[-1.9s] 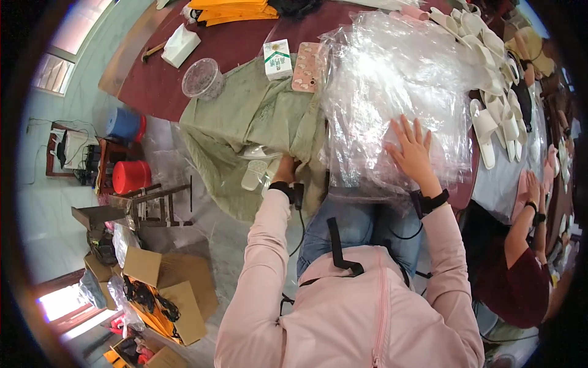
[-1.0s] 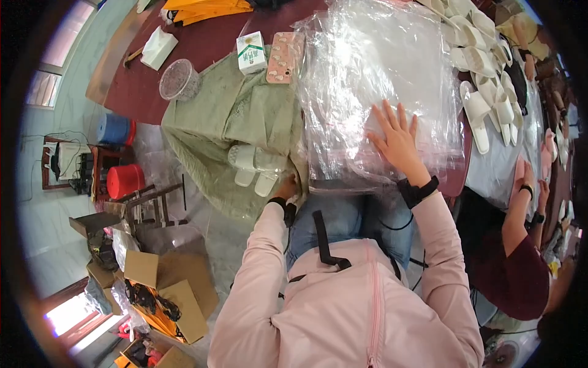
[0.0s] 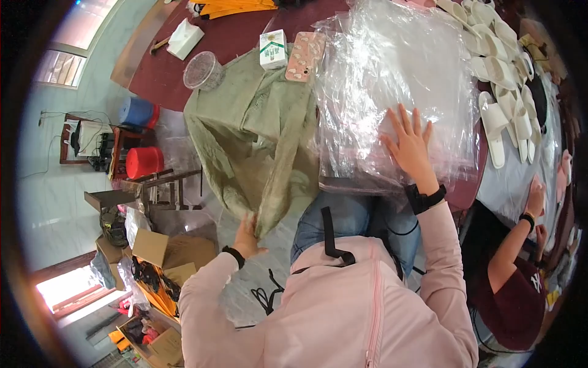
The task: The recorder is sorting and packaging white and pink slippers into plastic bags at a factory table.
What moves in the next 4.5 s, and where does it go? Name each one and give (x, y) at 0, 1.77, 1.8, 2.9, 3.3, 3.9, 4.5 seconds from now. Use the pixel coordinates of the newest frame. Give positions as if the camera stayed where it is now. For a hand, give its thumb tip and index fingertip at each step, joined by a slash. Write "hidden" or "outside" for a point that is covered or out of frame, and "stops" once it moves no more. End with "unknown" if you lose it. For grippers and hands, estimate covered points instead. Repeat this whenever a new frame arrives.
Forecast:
green woven sack: (253, 138) (315, 135) stops
pair of white slippers: (503, 122) (531, 138) (529, 137) (525, 137) (541, 181) (466, 150) (463, 146)
left hand: (272, 243)/(261, 242) (398, 154)/(407, 132) (399, 155)/(407, 132) (394, 157)/(402, 134) (393, 151)/(399, 128) (379, 156)/(390, 137) (381, 156)/(391, 137)
right hand: (384, 136)/(391, 110) (484, 113)/(491, 115) (485, 111)/(495, 116) (500, 133)/(506, 133) (463, 140)/(469, 133) (417, 124)/(431, 121) (418, 123)/(433, 121)

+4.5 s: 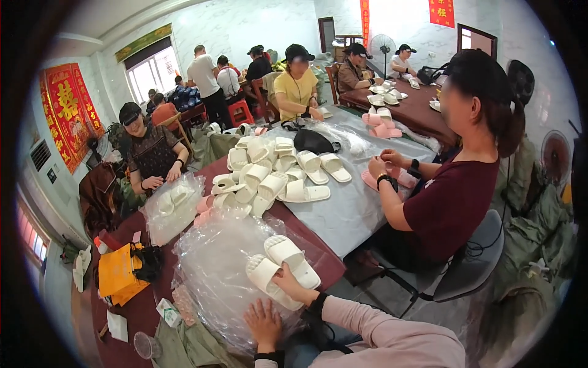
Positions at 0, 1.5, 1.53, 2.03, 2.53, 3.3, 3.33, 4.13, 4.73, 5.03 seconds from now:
pair of white slippers: (280, 269) (286, 291) (291, 298) (313, 326) (314, 317) (314, 306) (314, 306) (307, 299) (302, 282) (282, 279)
clear plastic bag: (237, 276) (237, 276) (237, 276) (237, 276) (242, 276) (247, 276) (248, 276) (245, 275) (246, 268) (247, 269)
left hand: (278, 314)/(268, 301) (280, 318)/(268, 303) (279, 318)/(266, 301) (278, 311)/(271, 294) (263, 299)/(265, 290) (260, 286)/(263, 276) (260, 286)/(263, 276) (269, 289)/(276, 281) (303, 308)/(291, 277) (294, 321)/(284, 296)
right hand: (271, 277)/(281, 262) (294, 293)/(286, 285) (296, 299)/(286, 291) (319, 325)/(307, 322) (320, 317)/(312, 314) (330, 307)/(321, 303) (329, 308)/(321, 304) (318, 308)/(319, 303) (297, 302)/(303, 299) (285, 291)/(288, 286)

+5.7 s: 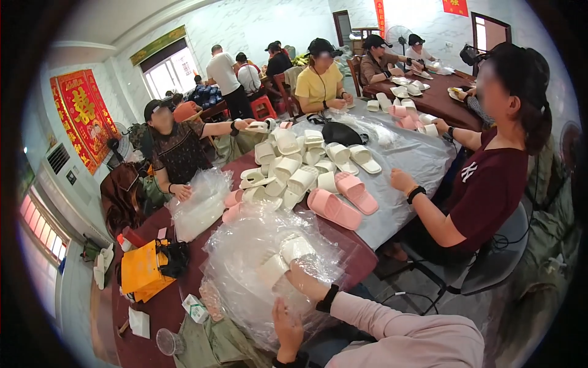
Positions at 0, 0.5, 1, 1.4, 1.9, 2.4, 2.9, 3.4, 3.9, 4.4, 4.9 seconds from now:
pair of white slippers: (288, 260) (287, 266) (285, 266) (254, 289) outside outside outside hidden hidden hidden hidden
clear plastic bag: (274, 271) (276, 271) (278, 274) (251, 292) outside outside outside hidden hidden hidden hidden
left hand: (297, 314)/(283, 299) (285, 313)/(281, 301) (249, 295)/(253, 285) (193, 296)/(196, 290) outside outside outside outside/(260, 365) (274, 355)/(270, 353) (278, 365)/outside (307, 300)/(296, 287)
right hand: (289, 273)/(293, 272) (290, 274)/(288, 266) (314, 301)/(306, 279) (297, 289)/(309, 255) (305, 296)/(295, 273) (313, 293)/(303, 273) (310, 295)/(301, 276) (308, 299)/(301, 280) (306, 302)/(299, 285) unknown

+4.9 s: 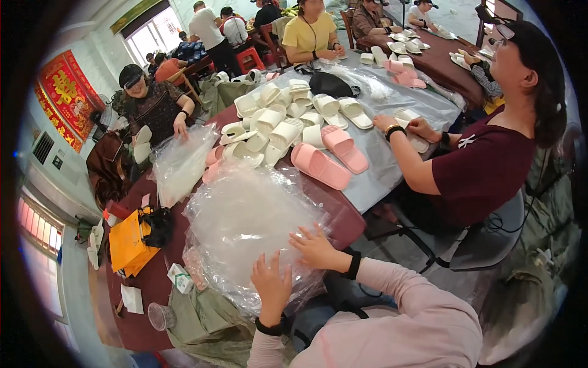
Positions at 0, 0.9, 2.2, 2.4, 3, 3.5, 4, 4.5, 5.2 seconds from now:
pair of pink slippers: (332, 157) (327, 155) (310, 286) (310, 284) (314, 270) (319, 252) (315, 234) (297, 227) (279, 224)
left hand: (288, 267)/(277, 252) (295, 267)/(283, 252) (284, 271)/(277, 254) (272, 264)/(263, 243) (274, 251)/(272, 237) (290, 256)/(287, 238) (302, 254)/(302, 235) (307, 266)/(304, 243) (272, 264)/(258, 248)
right hand: (298, 262)/(290, 242) (326, 155)/(333, 152) (326, 284)/(320, 281) (325, 284)/(322, 280) (328, 278)/(321, 272) (326, 260)/(324, 254) (316, 249)/(314, 242) (299, 237)/(299, 223) (284, 238)/(283, 223)

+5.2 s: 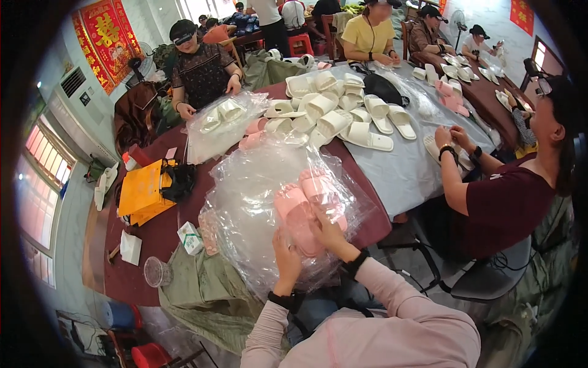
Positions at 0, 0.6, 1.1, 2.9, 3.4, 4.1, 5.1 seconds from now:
pair of pink slippers: (311, 207) (308, 209) (312, 210) (270, 287) (210, 358) (236, 302) hidden
clear plastic bag: (289, 212) (289, 212) (296, 210) (260, 286) (208, 362) (239, 303) hidden
left hand: (291, 245)/(281, 226) (300, 248)/(282, 232) (298, 242)/(289, 230) (205, 307)/(198, 293) outside (222, 298)/(223, 293) (255, 330)/(253, 332)
right hand: (311, 222)/(313, 207) (309, 246)/(305, 230) (330, 243)/(329, 220) (294, 255)/(288, 236) unknown

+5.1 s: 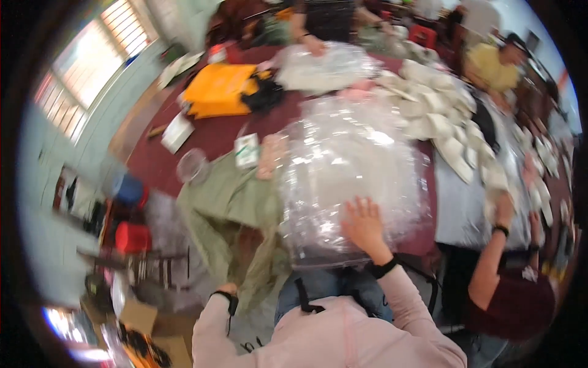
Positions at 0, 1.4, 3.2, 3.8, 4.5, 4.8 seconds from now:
green woven sack: (234, 225) (251, 223) stops
pair of white slippers: (496, 182) (442, 166) (395, 260) (405, 265) (411, 256) (416, 248)
clear plastic bag: (349, 179) (349, 179) (350, 166) (356, 169) stops
left hand: (247, 270)/(243, 270) (354, 233)/(369, 215) (339, 214)/(342, 205) (355, 196)/(360, 189) (354, 198)/(354, 195) (359, 200)/(361, 195)
right hand: (344, 222)/(349, 201) (435, 163)/(434, 162) (376, 260)/(374, 251) (385, 268)/(382, 257) (397, 263)/(397, 253) (396, 249)/(395, 236)

